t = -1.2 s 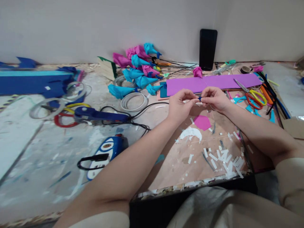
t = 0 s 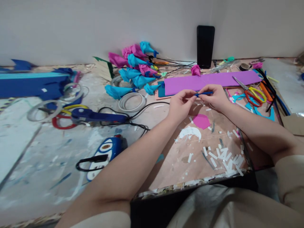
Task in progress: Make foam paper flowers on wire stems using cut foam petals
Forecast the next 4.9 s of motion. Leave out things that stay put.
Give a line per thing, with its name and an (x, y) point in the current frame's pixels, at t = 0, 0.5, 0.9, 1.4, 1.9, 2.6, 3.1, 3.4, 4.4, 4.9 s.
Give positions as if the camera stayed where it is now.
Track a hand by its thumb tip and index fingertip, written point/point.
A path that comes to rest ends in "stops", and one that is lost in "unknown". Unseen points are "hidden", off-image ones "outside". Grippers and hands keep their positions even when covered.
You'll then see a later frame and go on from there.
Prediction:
pink foam rose with blue center on wire stem: (196, 70) (196, 70) (195, 70) (195, 70) (195, 70) (196, 71) (196, 70) (196, 70) (167, 67) (169, 68)
short dark blue strip: (203, 94) (202, 95) (196, 95) (200, 93) (196, 94) (199, 95) (199, 96) (200, 95) (191, 83) (189, 81)
left hand: (197, 97)/(196, 95) (195, 97)/(196, 96) (193, 96)/(194, 95) (194, 95)/(192, 94) (196, 95)/(192, 94) (198, 97)/(196, 95) (195, 98)/(194, 98) (194, 96)/(194, 97) (188, 87)/(186, 88) (185, 84)/(182, 85)
right hand: (198, 96)/(197, 95) (196, 96)/(196, 95) (196, 97)/(194, 97) (196, 95)/(197, 94) (197, 96)/(198, 97) (197, 97)/(196, 97) (197, 98)/(197, 99) (201, 88)/(201, 88) (197, 94)/(196, 87) (203, 100)/(197, 86)

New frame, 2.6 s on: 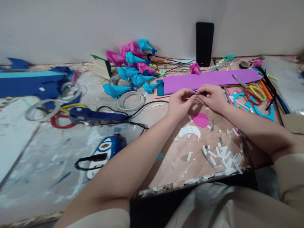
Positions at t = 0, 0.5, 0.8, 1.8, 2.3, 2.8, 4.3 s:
pink foam rose with blue center on wire stem: (195, 68) (195, 68) (195, 68) (165, 65) (167, 65) (170, 65) (175, 82)
short dark blue strip: (198, 93) (199, 94) (199, 93) (190, 81) (188, 79) (195, 83) (200, 80)
left hand: (197, 96)/(195, 93) (194, 96)/(193, 96) (193, 95)/(193, 95) (187, 85)/(185, 86) (184, 82)/(181, 83) (189, 81)/(185, 81) (196, 87)/(189, 84)
right hand: (196, 95)/(195, 95) (196, 97)/(196, 97) (200, 86)/(200, 86) (196, 92)/(195, 85) (202, 99)/(196, 84) (194, 94)/(193, 83) (195, 86)/(195, 75)

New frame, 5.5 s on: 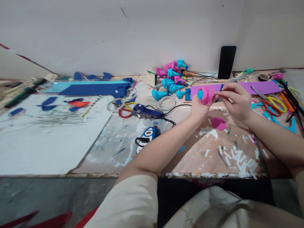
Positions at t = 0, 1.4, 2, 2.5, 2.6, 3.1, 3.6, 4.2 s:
short dark blue strip: (220, 89) (218, 100) (216, 100) (217, 98) (218, 98) (217, 98) (219, 95) (218, 95)
right hand: (222, 96)/(216, 95) (220, 99)/(216, 98) (219, 100)/(213, 99) (220, 99)/(217, 99) (220, 97)/(219, 96) (219, 94)/(217, 94) (217, 95)/(221, 90) (225, 95)/(221, 94)

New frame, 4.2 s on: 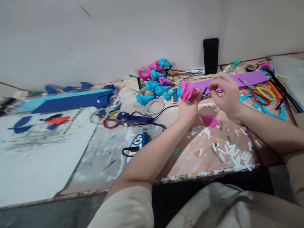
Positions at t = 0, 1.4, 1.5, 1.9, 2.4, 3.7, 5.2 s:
short dark blue strip: (204, 92) (202, 95) (203, 94) (204, 95) (203, 95) (202, 94) (202, 98)
right hand: (211, 90)/(207, 90) (204, 99)/(199, 98) (203, 100)/(200, 101) (205, 94)/(203, 94) (203, 96)/(203, 93) (205, 93)/(201, 95) (202, 93)/(202, 95)

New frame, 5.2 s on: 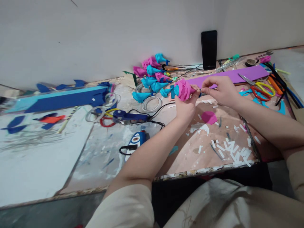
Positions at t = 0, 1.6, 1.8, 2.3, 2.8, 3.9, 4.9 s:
right hand: (200, 89)/(200, 91) (205, 94)/(202, 95) (205, 94)/(201, 93) (201, 93)/(204, 96) (203, 95)/(202, 94) (201, 95)/(206, 92) (203, 90)/(202, 92)

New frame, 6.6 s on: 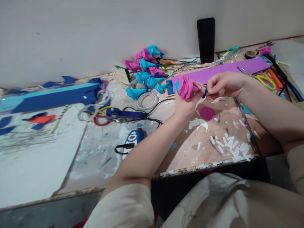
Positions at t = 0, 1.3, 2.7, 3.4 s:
pink foam rose with blue center on wire stem: (184, 87) (179, 85) (181, 70) (193, 39)
short dark blue strip: (205, 92) (198, 88) (197, 84) (206, 64)
left hand: (206, 90)/(198, 89) (196, 84)/(191, 84) (191, 79)/(190, 80) (202, 89)/(200, 86)
right hand: (205, 95)/(210, 92) (200, 85)/(200, 88) (196, 85)/(201, 85) (203, 59)/(205, 66)

